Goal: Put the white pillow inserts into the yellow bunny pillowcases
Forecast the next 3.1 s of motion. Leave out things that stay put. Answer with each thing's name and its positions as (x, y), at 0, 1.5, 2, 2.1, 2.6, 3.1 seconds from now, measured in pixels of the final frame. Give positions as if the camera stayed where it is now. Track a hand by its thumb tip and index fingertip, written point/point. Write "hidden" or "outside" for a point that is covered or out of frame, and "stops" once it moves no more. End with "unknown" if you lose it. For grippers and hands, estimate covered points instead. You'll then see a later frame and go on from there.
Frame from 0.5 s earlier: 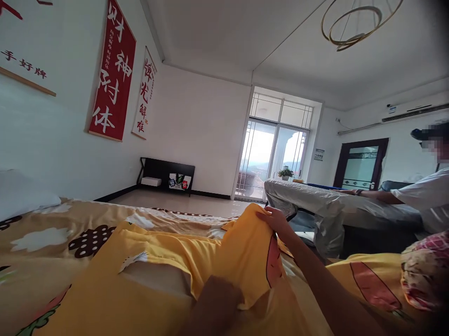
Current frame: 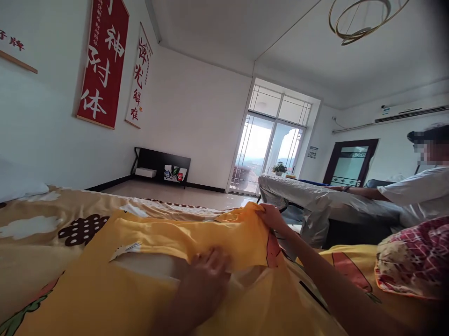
yellow bunny pillowcase: (168, 285) (147, 292) (157, 291) (157, 293) (175, 305) (180, 321)
white pillow insert: (158, 266) (159, 263) (168, 264) (170, 264) (189, 265) (178, 266)
left hand: (226, 283)/(233, 263) (227, 275)/(229, 279) (229, 287)/(229, 289) (232, 292)/(236, 283) (187, 279)/(175, 279) (146, 270)/(131, 277)
right hand: (262, 205)/(262, 209) (249, 208)/(251, 212) unknown

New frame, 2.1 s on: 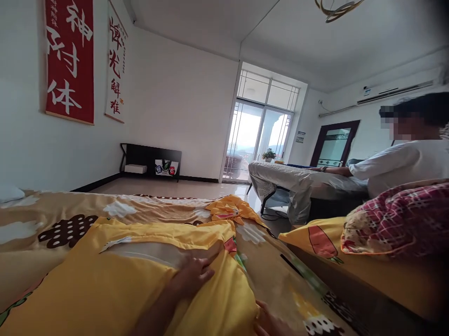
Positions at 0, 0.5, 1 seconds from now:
yellow bunny pillowcase: (144, 280) (159, 288) (164, 301)
white pillow insert: (154, 253) (172, 252) (161, 254)
left hand: (214, 270)/(219, 262) (170, 264)/(159, 266) (127, 261)/(114, 269)
right hand: (256, 324)/(247, 302) outside/(272, 309) (195, 292)/(194, 264)

